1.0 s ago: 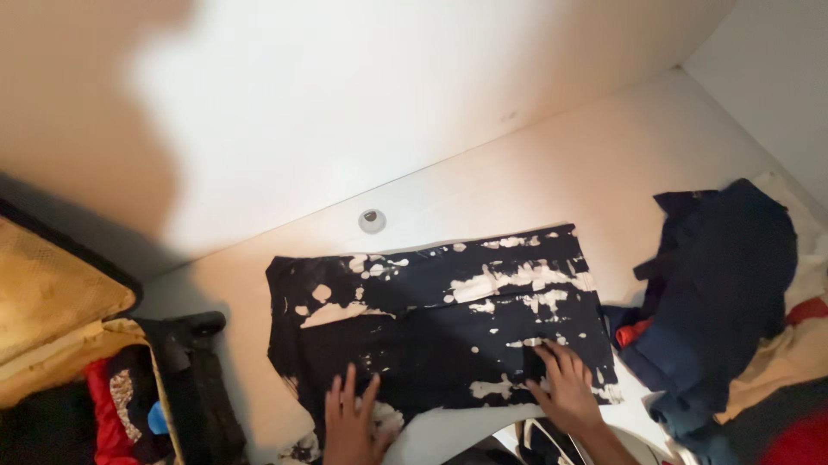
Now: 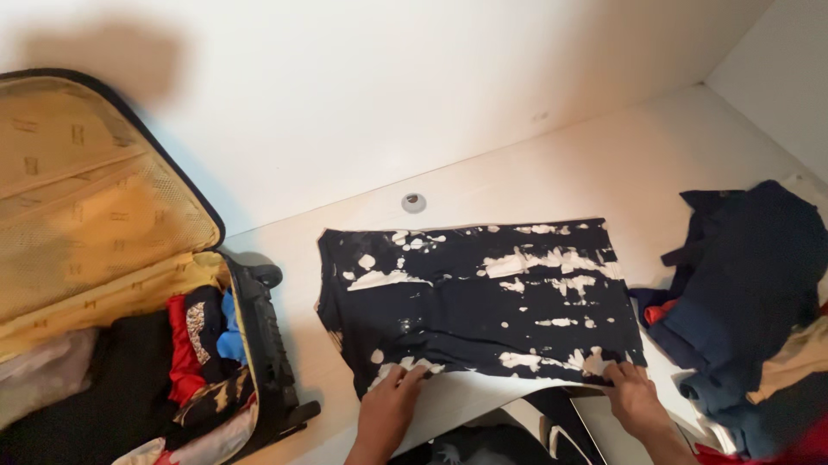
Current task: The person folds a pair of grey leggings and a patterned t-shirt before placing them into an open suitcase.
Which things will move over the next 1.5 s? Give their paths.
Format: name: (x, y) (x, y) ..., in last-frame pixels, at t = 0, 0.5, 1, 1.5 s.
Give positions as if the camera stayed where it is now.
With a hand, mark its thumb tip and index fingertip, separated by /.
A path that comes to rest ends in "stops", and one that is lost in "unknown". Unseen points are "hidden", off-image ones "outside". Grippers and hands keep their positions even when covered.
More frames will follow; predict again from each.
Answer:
black and white patterned t-shirt: (476, 304) (474, 298) (486, 278) (482, 284)
left hand: (418, 387)/(421, 368) (423, 345)/(431, 341) (431, 253)/(439, 241) (417, 347)/(393, 320)
right hand: (607, 389)/(607, 377) (609, 390)/(608, 377) (616, 334)/(617, 327) (610, 320)/(614, 301)

